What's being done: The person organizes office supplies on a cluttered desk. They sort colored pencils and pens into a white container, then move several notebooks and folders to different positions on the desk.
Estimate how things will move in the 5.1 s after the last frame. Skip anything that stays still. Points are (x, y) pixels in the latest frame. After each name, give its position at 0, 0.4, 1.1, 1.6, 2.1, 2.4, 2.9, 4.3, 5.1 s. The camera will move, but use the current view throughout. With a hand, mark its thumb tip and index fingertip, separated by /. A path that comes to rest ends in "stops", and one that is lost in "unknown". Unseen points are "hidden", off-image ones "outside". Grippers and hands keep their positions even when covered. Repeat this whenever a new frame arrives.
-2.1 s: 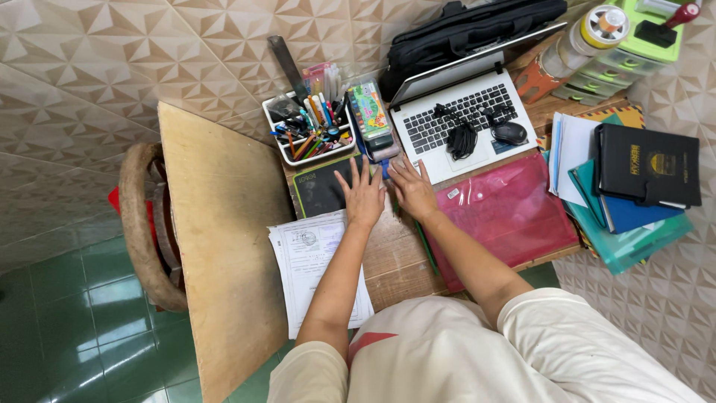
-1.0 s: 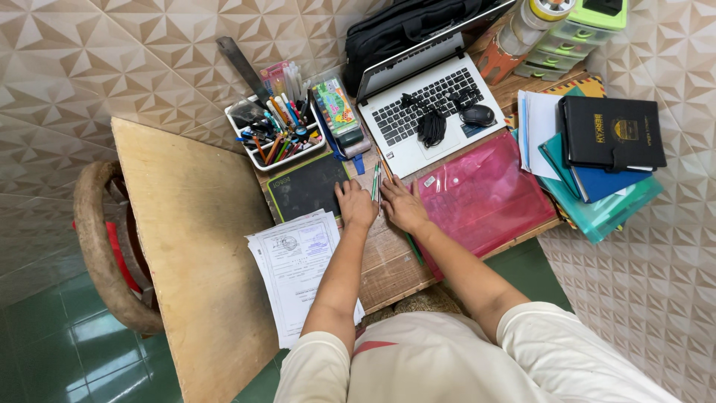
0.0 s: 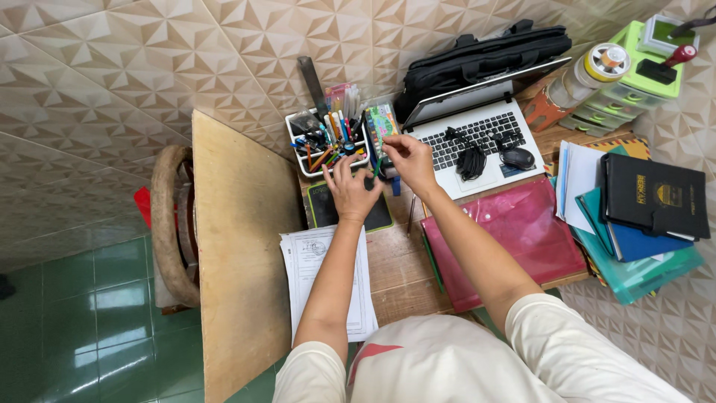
green and white pen: (378, 166) (359, 119) (350, 124) hidden hidden hidden hidden hidden hidden
thin dark red pen: (411, 214) (411, 214) (411, 214) (411, 214) (411, 214) (412, 205) (409, 198) (342, 120) (343, 124)
left hand: (377, 181)/(369, 182) (360, 156)/(350, 134) (359, 160)/(350, 129) (368, 162)/(359, 137) (404, 206)/(401, 187) (404, 217)/(406, 206) (399, 225)/(401, 209) (342, 129)/(338, 120) (357, 155)/(344, 125)
right hand: (385, 147)/(385, 138) (369, 118)/(367, 111) (359, 130)/(355, 124) (378, 143)/(372, 135) (416, 191)/(415, 186) (415, 207)/(420, 208) (407, 209)/(415, 211) (345, 116)/(345, 107) (349, 126)/(345, 119)

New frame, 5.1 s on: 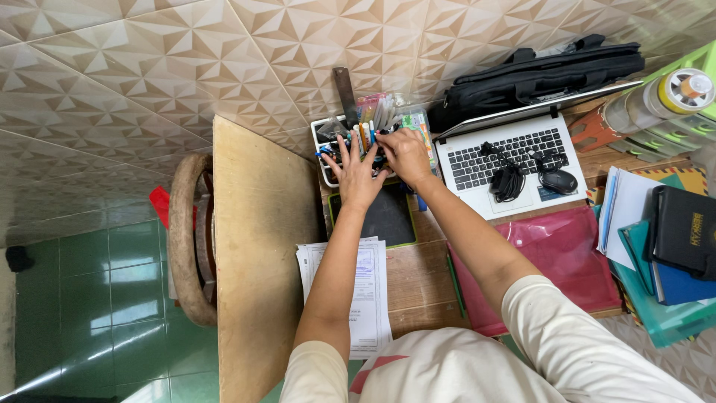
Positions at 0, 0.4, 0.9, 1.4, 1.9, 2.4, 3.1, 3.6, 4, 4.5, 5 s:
orange pencil: hidden hidden hidden (442, 213) (448, 204) (414, 183) (374, 140) (374, 146) hidden hidden hidden
left hand: (387, 175)/(377, 142) (400, 184)/(388, 154) (431, 231)/(428, 205) (430, 246)/(427, 224) (431, 237)/(427, 224) (415, 195)/(410, 192) (382, 177)/(367, 142) (387, 185)/(369, 152) (401, 200)/(391, 172) (443, 264)/(442, 237) (443, 307)/(441, 279)
right hand: (383, 145)/(379, 137) (408, 167)/(404, 155) (446, 223)/(445, 213) (449, 232)/(452, 223) (450, 225)/(455, 220) (423, 199)/(427, 184) (380, 138)/(385, 130) (380, 153)/(375, 143) (417, 185)/(407, 167) (463, 254)/(462, 246) (455, 296)/(463, 290)

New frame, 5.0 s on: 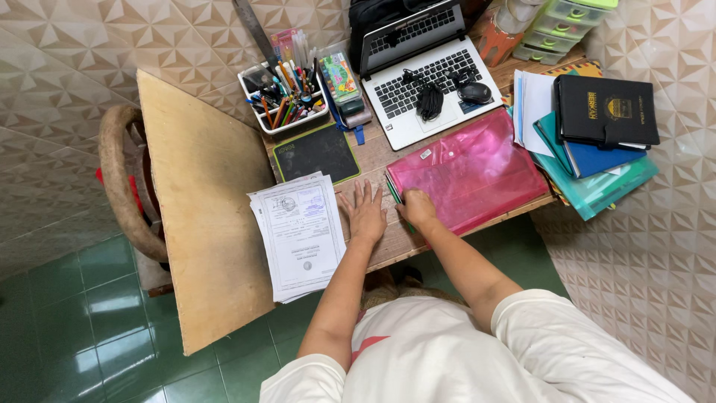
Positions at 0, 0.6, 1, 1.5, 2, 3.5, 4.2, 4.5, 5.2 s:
dark green pencil: (394, 189) (390, 189) (360, 166) (296, 59) (289, 61) hidden hidden hidden hidden
green pencil: (411, 227) (411, 227) (411, 227) (411, 227) (411, 227) (411, 227) (388, 196) (368, 195) (313, 72)
left hand: (385, 212)/(379, 188) (376, 215)/(371, 192) (355, 172)/(352, 155) (304, 95)/(294, 74) (312, 113)/(280, 70) (373, 170)/(364, 143) (374, 201)/(368, 175) (361, 194)/(364, 176) (313, 120)/(287, 92)
right hand: (399, 206)/(405, 200) (394, 206)/(402, 204) (363, 170)/(365, 165) (303, 70)/(311, 53) (284, 61)/(286, 52) (380, 164)/(373, 144) (392, 205)/(396, 202) (369, 199)/(373, 192) (311, 74)/(320, 67)

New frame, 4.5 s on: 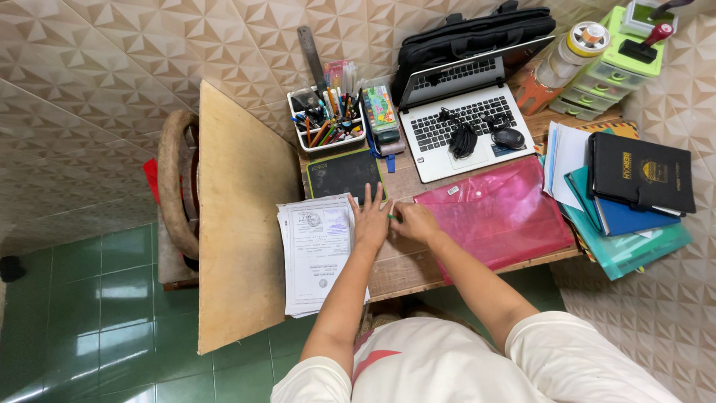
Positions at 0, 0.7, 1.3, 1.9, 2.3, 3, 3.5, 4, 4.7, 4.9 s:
green pencil: (392, 217) (362, 100) (343, 94) (341, 105) (341, 105) (341, 105) (341, 105) (341, 105) (341, 105) hidden
yellow pen: hidden hidden hidden hidden hidden (362, 214) (367, 211) (358, 179) (336, 117) (336, 100)
left hand: (386, 216)/(391, 199) (353, 141)/(333, 113) (337, 153)/(319, 126) (341, 178)/(331, 153) (355, 222)/(347, 198) (357, 239)/(348, 215) (364, 233)/(354, 214) (370, 187)/(367, 184) (340, 131)/(338, 123) (336, 134)/(319, 116)
right hand: (393, 222)/(398, 216) (360, 101)/(369, 95) (337, 91)/(341, 88) (350, 126)/(342, 116) (361, 208)/(359, 206) (362, 219)/(362, 214) (378, 215)/(382, 213) (373, 191)/(377, 190) (342, 117)/(343, 109) (338, 96)/(339, 90)

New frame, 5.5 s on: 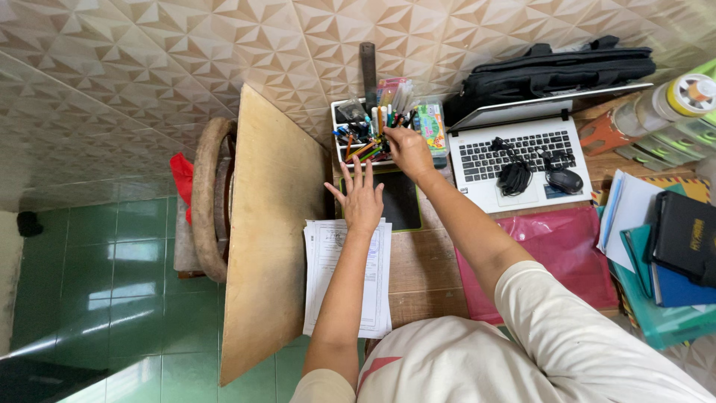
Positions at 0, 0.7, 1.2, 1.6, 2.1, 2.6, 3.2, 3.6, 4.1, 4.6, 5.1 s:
black notebook with gold lettering: (687, 233) (687, 233) (687, 233) (687, 233) (687, 233) (697, 245) (704, 246) (653, 223) (501, 227) (434, 237) (422, 236)
left hand: (381, 185)/(367, 161) (447, 218)/(443, 190) (498, 238)/(494, 208) (596, 262)/(589, 232) (672, 267)/(666, 240) (681, 255)/(669, 236) (679, 257)/(664, 228) (616, 254)/(598, 227) (489, 278)/(472, 268) (450, 283)/(438, 287) (434, 276)/(433, 288)
right hand: (388, 139)/(385, 130) (452, 221)/(458, 196) (513, 237)/(523, 212) (634, 253)/(647, 233) outside outside outside outside (547, 225)/(561, 200) (448, 226)/(444, 201) (421, 218)/(414, 197)

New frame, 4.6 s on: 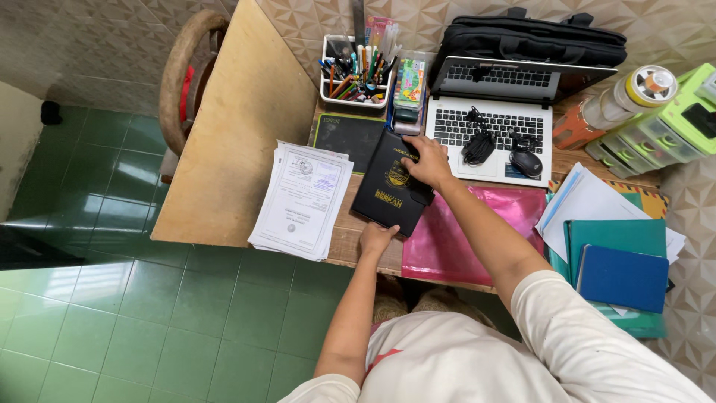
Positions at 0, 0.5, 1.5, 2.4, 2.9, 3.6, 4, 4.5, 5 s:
black notebook with gold lettering: (395, 181) (385, 180) (373, 183) (378, 177) stops
left hand: (399, 227)/(389, 231) (388, 220)/(385, 233) (361, 215)/(345, 182) (392, 194)/(383, 166) (491, 218)/(496, 184) (569, 227)/(573, 204) (578, 225)/(568, 207) (593, 226)/(563, 215) (571, 228)/(578, 214)
right hand: (402, 162)/(405, 139) (385, 157)/(383, 137) (373, 163)/(368, 145) (401, 191)/(403, 171) (509, 208)/(524, 192) (580, 248)/(596, 232) (576, 251)/(601, 240) (579, 253)/(611, 234) (584, 254)/(609, 234)

